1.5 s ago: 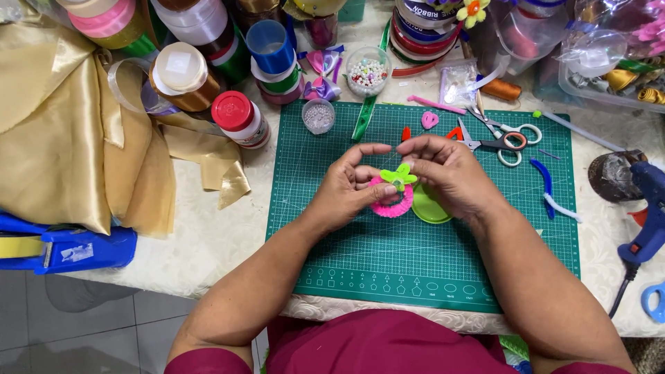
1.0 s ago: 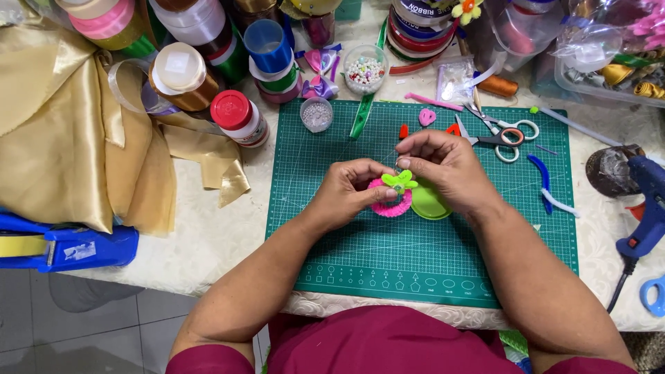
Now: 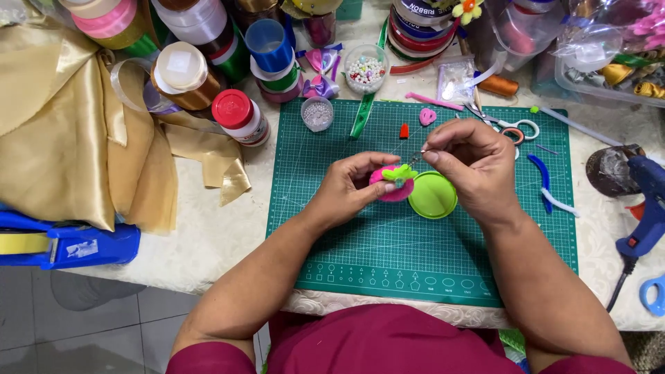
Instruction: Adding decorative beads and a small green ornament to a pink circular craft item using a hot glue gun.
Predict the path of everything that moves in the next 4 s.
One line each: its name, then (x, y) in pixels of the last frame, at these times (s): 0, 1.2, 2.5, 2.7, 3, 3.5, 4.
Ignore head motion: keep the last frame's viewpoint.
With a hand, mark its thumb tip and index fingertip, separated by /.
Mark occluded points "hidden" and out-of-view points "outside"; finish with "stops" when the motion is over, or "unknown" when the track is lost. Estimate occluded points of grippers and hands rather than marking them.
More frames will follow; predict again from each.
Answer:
pink fuzzy ring with green flower: (393, 182) (428, 187) (420, 218) (420, 221) (418, 226) (405, 216) (378, 207)
metal key ring with chain: (419, 156) (461, 131) (435, 158) (434, 160) (431, 164) (413, 158) hidden
left hand: (396, 189)/(400, 159) (448, 192)/(441, 143) (430, 210)/(426, 192) (429, 212)/(423, 194) (426, 216)/(420, 200) (411, 219)/(405, 191) (372, 205)/(373, 180)
right hand: (424, 153)/(433, 141) (468, 105)/(491, 101) (438, 147)/(448, 135) (436, 148)/(446, 137) (433, 153)/(444, 141) (415, 150)/(422, 138) (403, 133)/(402, 124)

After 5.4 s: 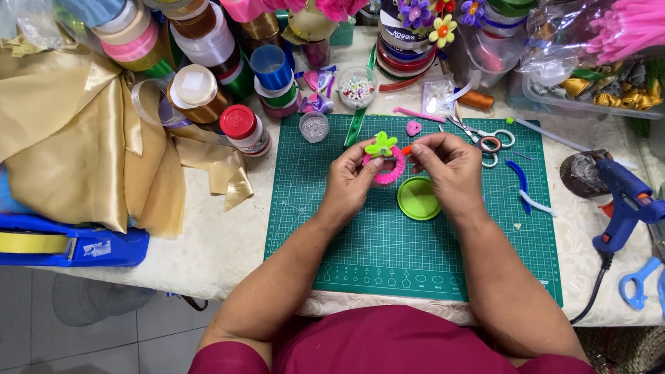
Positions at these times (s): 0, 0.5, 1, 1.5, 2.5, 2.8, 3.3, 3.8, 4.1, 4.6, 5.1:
pink fuzzy ring with green flower: (384, 160) (381, 169) (377, 168) (377, 170) (375, 167) (373, 164) (376, 156) (391, 151) (387, 151) (268, 106) (269, 105)
small red-orange ornament: (407, 151) (398, 160) (394, 157) (395, 159) (392, 158) (392, 156) (400, 148) (395, 150) (395, 150) hidden hidden
left hand: (379, 159)/(380, 138) (393, 170)/(388, 146) (390, 169)/(383, 148) (390, 169)/(385, 149) (388, 168)/(382, 149) (386, 165)/(379, 146) (378, 162)/(375, 136) (377, 154)/(381, 138) (373, 152)/(377, 144) (258, 121)/(255, 109) (258, 119)/(256, 107)
right hand: (411, 146)/(412, 145) (402, 152)/(403, 151) (398, 154)/(398, 155) (399, 154)/(398, 156) (396, 156)/(397, 158) (393, 160)/(394, 160) (412, 141)/(407, 134) (402, 145)/(400, 141) (405, 142)/(401, 139) (395, 133)/(386, 125) (356, 99)/(349, 93)

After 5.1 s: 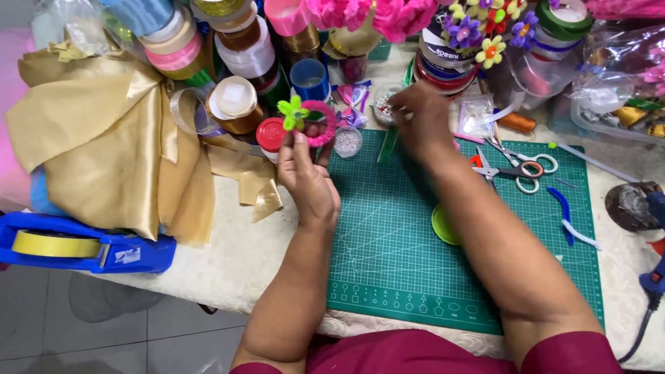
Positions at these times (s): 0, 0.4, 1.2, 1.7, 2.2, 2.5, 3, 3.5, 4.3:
pink fuzzy ring with green flower: (311, 121) (324, 123) (386, 136) (386, 136) (392, 141) (398, 144) (415, 149) (414, 148) (415, 153)
clear tub of mixed-color beads: (387, 107) (395, 107) (419, 190) stops
left hand: (299, 135)/(296, 122) (310, 136)/(310, 124) (369, 146)/(376, 137) (366, 143)/(376, 137) (372, 145)/(383, 138) (379, 147)/(389, 141) (400, 159)/(408, 149) (399, 161)/(405, 151) (402, 165)/(407, 153)
right hand: (394, 116)/(387, 109) (407, 121)/(405, 121) (482, 211)/(481, 203) (428, 195)/(423, 190) (416, 190)/(417, 189) (416, 193)/(416, 192) (411, 164)/(410, 157) (411, 164)/(407, 159) (410, 168)/(407, 162)

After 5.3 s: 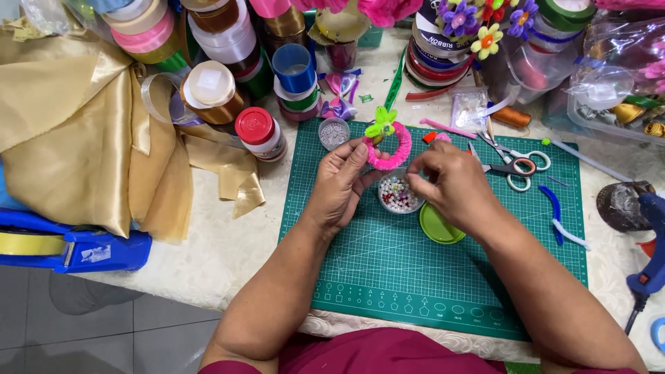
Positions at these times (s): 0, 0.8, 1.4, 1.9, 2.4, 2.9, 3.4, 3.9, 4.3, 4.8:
pink fuzzy ring with green flower: (386, 140) (366, 157) (359, 154) stops
small white bead: hidden (440, 192) (435, 188) (428, 189) (425, 193) hidden hidden hidden hidden hidden
blue hot glue gun: (655, 233) (655, 233) (655, 233) (655, 233) (655, 233) (655, 233) outside outside outside (505, 219)
left hand: (366, 144)/(377, 137) (354, 146)/(360, 148) (424, 196)/(432, 187) (422, 193)/(428, 185) (422, 195)/(424, 188) (411, 192)/(414, 194) (397, 178)/(401, 177) (397, 178)/(402, 176) (414, 193)/(417, 193) (501, 270)/(503, 261)
right hand: (408, 176)/(412, 173) (443, 195)/(437, 194) (440, 186)/(441, 179) (436, 188)/(434, 185) (434, 194)/(432, 194) (625, 256)/(635, 252) (641, 256)/outside (647, 247)/outside (649, 253)/outside (492, 253)/(489, 227)

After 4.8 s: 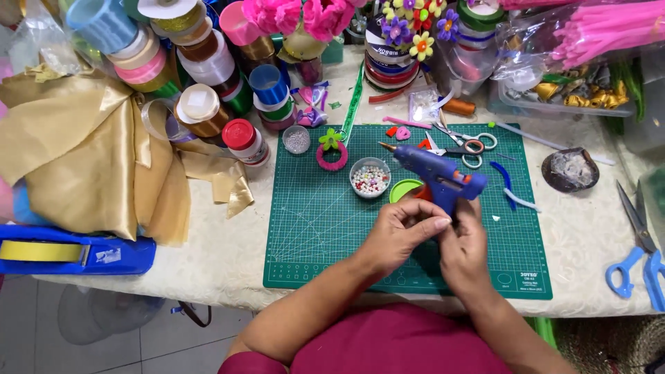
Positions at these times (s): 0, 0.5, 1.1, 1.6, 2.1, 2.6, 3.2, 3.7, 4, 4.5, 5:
small white bead: hidden (438, 213) (420, 214) (415, 215) (411, 216) (422, 228) (423, 232) (429, 241) (432, 249) (447, 258) (437, 247)
blue hot glue gun: (439, 177) (419, 177) (416, 178) (409, 178) (413, 183) (422, 187) (418, 186) (420, 190) (421, 193) (432, 204) (422, 196)
long white glue stick: (551, 143) (551, 143) (510, 128) (598, 197) (567, 240) (570, 273) (568, 248) (568, 267) (571, 273) (577, 269) (571, 260)
left hand: (447, 223)/(449, 216) (438, 218)/(437, 212) (418, 216)/(419, 215) (402, 208)/(407, 211) (408, 218)/(412, 218) (422, 230)/(424, 230) (422, 234)/(424, 234) (425, 244)/(428, 241) (430, 250)/(431, 249) (445, 259)/(446, 256) (435, 249)/(438, 244)
right hand: (441, 212)/(436, 191) (464, 212)/(461, 199) (536, 140)/(532, 138) (661, 225)/outside (597, 257)/(622, 256) (587, 284)/(618, 292) (593, 262)/(613, 264) (575, 269)/(593, 273) (582, 279)/(593, 280) (475, 259)/(481, 236) (500, 219)/(493, 229)

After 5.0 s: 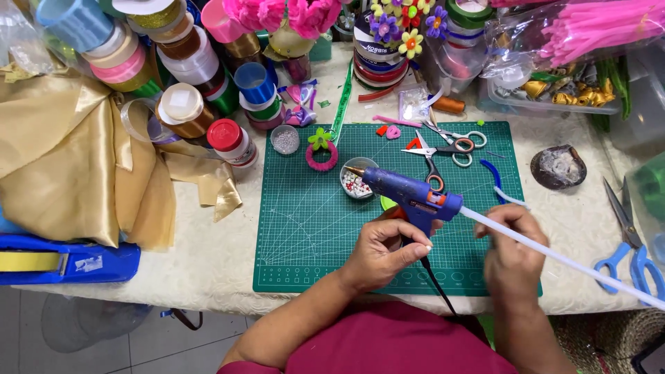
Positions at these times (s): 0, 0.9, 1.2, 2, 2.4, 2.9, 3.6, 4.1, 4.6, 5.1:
small white bead: (429, 247) (399, 218) (388, 208) (393, 215) (394, 217) (394, 216) (395, 216) (395, 216) (381, 207) (296, 180)
blue hot glue gun: (414, 197) (502, 221) (484, 249) (474, 259) (473, 259) (474, 260) (474, 259) (474, 259) (465, 248) (605, 180)
long white glue stick: (563, 260) (608, 293) (595, 308) (589, 326) (587, 324) (587, 323) (587, 323) (587, 322) (583, 309) hidden
left hand: (428, 250)/(430, 244) (418, 249)/(421, 249) (386, 209)/(390, 207) (391, 216)/(393, 214) (392, 218)/(393, 215) (393, 217)/(394, 216) (393, 216)/(394, 215) (392, 217)/(394, 214) (378, 209)/(379, 207) (297, 181)/(298, 180)
right hand: (492, 217)/(485, 228) (499, 241)/(475, 207) (476, 264)/(463, 240) (463, 274)/(473, 244) (461, 272)/(463, 252) (461, 270)/(461, 252) (461, 268)/(462, 253) (462, 269)/(460, 250) (460, 262)/(462, 251) (591, 186)/(587, 196)

